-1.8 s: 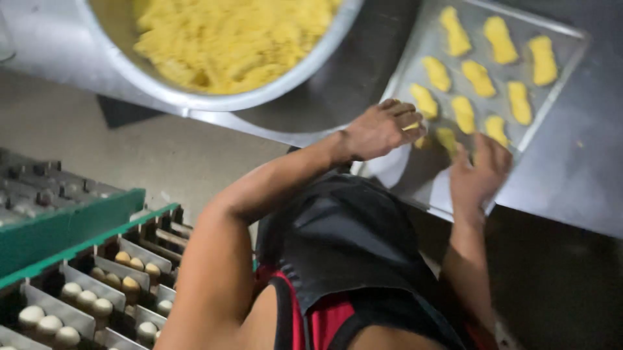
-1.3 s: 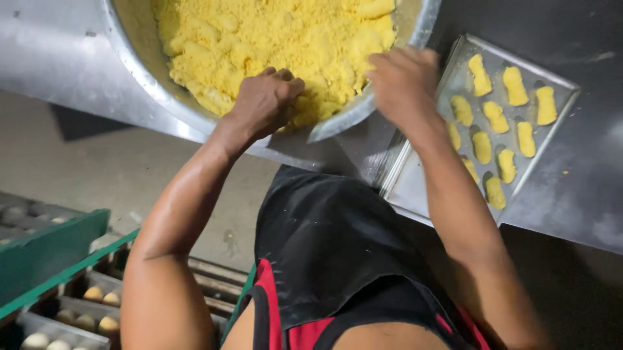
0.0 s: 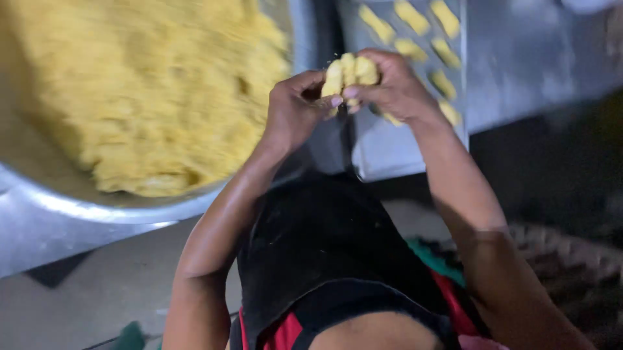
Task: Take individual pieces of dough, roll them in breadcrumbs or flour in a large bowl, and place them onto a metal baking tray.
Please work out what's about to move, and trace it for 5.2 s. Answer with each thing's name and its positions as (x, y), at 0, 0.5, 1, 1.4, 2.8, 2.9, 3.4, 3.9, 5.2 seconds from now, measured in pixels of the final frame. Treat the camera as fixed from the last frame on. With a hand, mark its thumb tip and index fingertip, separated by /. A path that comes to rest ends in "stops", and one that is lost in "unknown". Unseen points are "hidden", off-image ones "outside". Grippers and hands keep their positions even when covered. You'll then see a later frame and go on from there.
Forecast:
metal baking tray: (407, 78) (407, 78) (406, 66) (417, 72) hidden hidden outside stops
metal baking tray: hidden hidden hidden hidden (433, 76) (436, 71) (447, 74) stops
crumb-coated dough piece: (333, 83) (412, 129) (415, 141) (415, 141) hidden hidden hidden hidden hidden
handful of coated dough pieces: (360, 76) (495, 118) (502, 142) (502, 142) hidden hidden hidden hidden hidden
handful of coated dough pieces: hidden hidden hidden hidden hidden hidden hidden (188, 132) outside
left hand: (340, 99)/(338, 83) (402, 141)/(408, 128) (364, 153)/(356, 149) (365, 162)/(358, 161) (389, 127)/(369, 130) (404, 125)/(374, 126) (222, 87)/(220, 73) (159, 84)/(153, 78) (164, 72)/(161, 53)
right hand: (350, 95)/(347, 74) (466, 128)/(474, 119) (500, 140)/(503, 133) (482, 161)/(487, 159) (478, 146)/(479, 145) (479, 145)/(479, 143) (470, 87)/(477, 78) (200, 139)/(189, 125) outside

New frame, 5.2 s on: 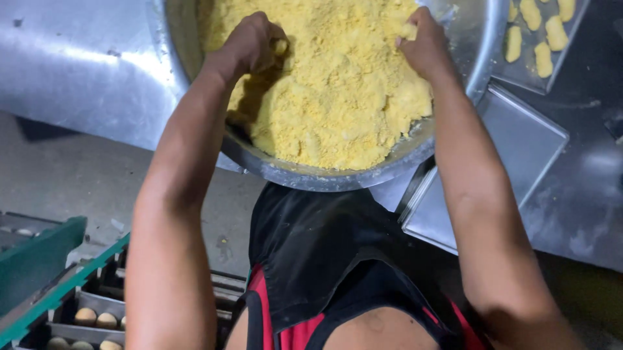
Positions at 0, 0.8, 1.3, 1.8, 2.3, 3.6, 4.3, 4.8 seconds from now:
handful of coated dough pieces: (277, 46) (322, 43) (442, 136) (473, 144) (484, 175) (479, 163) (500, 141) (500, 141)
handful of coated dough pieces: (407, 32) (435, 82) (453, 149) (485, 144) (502, 157) (509, 172) (534, 148) (534, 148)
left hand: (272, 54)/(279, 37) (345, 33)/(343, 28) (473, 146)/(471, 135) (482, 139)/(484, 143) (483, 185)/(496, 175) (474, 175)/(483, 169) (336, 79)/(334, 73) (329, 62)/(302, 66)
right hand: (400, 36)/(415, 18) (422, 83)/(434, 62) (474, 152)/(470, 132) (496, 159)/(510, 149) (516, 172)/(530, 162) (511, 186)/(521, 186) (400, 57)/(418, 47) (397, 41)/(419, 53)

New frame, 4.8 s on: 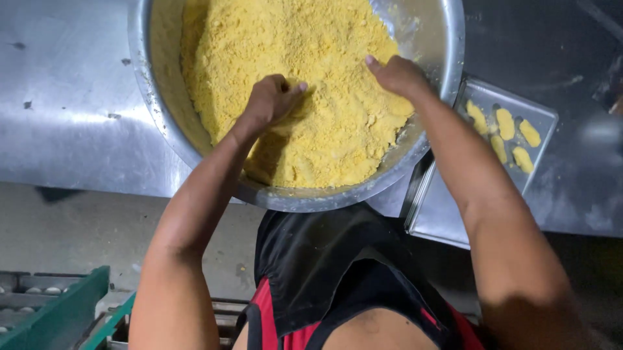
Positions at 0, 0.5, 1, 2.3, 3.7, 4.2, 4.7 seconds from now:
handful of coated dough pieces: hidden hidden hidden (256, 104) (465, 180) (487, 186) (496, 198)
handful of coated dough pieces: hidden hidden hidden (323, 103) (478, 189) (497, 185) (531, 194)
left hand: (305, 89)/(283, 96) (342, 109)/(318, 106) (339, 89)/(316, 88) (261, 98)/(260, 91) (426, 178)/(426, 155) (440, 172)/(445, 170) (440, 190)/(447, 185)
right hand: (364, 62)/(389, 69) (366, 96)/(385, 100) (352, 92)/(363, 86) (323, 119)/(323, 103) (456, 178)/(449, 167) (463, 185)/(472, 180) (490, 195)/(507, 177)

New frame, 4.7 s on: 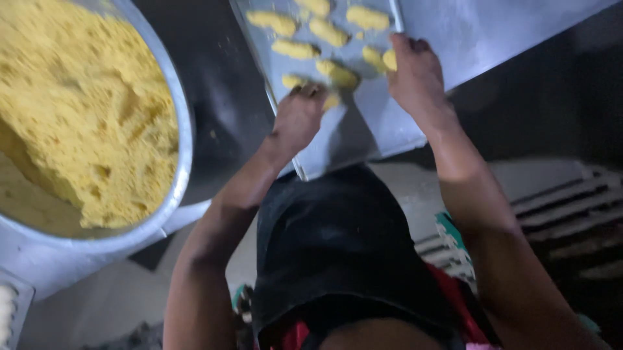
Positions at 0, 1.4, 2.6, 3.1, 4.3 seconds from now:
metal baking tray: (331, 73) (331, 73) (331, 73) (331, 73) (349, 78)
handful of coated dough pieces: (326, 99) (286, 113) stops
handful of coated dough pieces: (385, 60) (349, 103) stops
crumb-coated dough piece: hidden hidden (197, 116) (314, 148) (342, 147)
handful of coated dough pieces: hidden hidden (250, 98) (359, 125) (391, 132)
left hand: (320, 112)/(326, 100) (154, 78)/(149, 72) (195, 134)/(192, 119) (309, 162)/(316, 147) (312, 168)/(307, 169)
right hand: (388, 78)/(391, 44) (183, 72)/(176, 59) (239, 121)/(238, 100) (360, 141)/(361, 123) (438, 136)/(442, 136)

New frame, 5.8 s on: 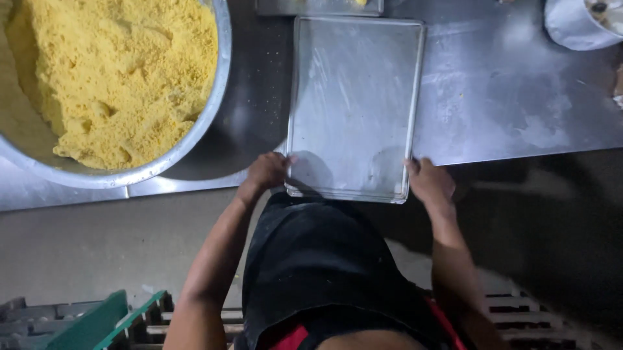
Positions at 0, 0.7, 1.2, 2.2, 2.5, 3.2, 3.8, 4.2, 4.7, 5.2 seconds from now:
metal baking tray: (355, 109) (384, 105) stops
handful of coated dough pieces: hidden hidden (115, 82) (89, 117) (96, 132) (157, 66) (366, 72) (374, 76) (364, 88) (365, 102)
handful of coated dough pieces: hidden hidden (164, 44) (145, 31) (130, 41) (209, 66) (402, 70) (430, 66) (423, 89) (418, 98)
left hand: (293, 157)/(282, 164) (142, 96)/(139, 79) (126, 92)/(123, 87) (92, 119)/(98, 106) (101, 136)/(102, 120) (184, 80)/(177, 60) (355, 66)/(366, 67) (360, 90)/(373, 74) (381, 108)/(389, 101) (356, 107)/(357, 103)
right hand: (404, 159)/(419, 168) (290, 102)/(295, 83) (183, 51)/(187, 39) (164, 38)/(170, 13) (155, 53)/(158, 30) (211, 79)/(212, 58) (396, 90)/(400, 70) (410, 82)/(425, 71) (417, 110)/(419, 100) (393, 109)/(397, 102)

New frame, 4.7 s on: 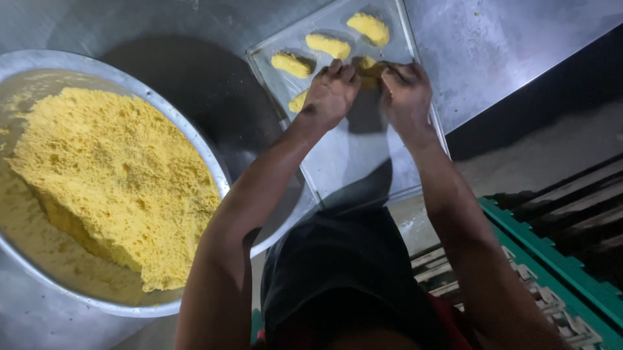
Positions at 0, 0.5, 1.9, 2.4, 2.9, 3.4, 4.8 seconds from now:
handful of coated dough pieces: (311, 87) (322, 99) hidden hidden (209, 82) stops
handful of coated dough pieces: (372, 66) (370, 75) (257, 36) stops
handful of coated dough pieces: hidden hidden (96, 209) (59, 219) (149, 186) (164, 178) (264, 118)
handful of coated dough pieces: hidden hidden (148, 107) (178, 111) (166, 96) (169, 112) (296, 83)
left hand: (345, 96)/(351, 83) (318, 106)/(318, 100) (111, 214)/(90, 191) (61, 216)/(61, 204) (146, 190)/(147, 184) (171, 187)/(165, 174) (253, 121)/(259, 109)
right hand: (386, 83)/(383, 71) (357, 94)/(358, 85) (152, 122)/(151, 108) (191, 115)/(181, 106) (178, 116)/(161, 79) (180, 123)/(169, 110) (294, 98)/(293, 79)

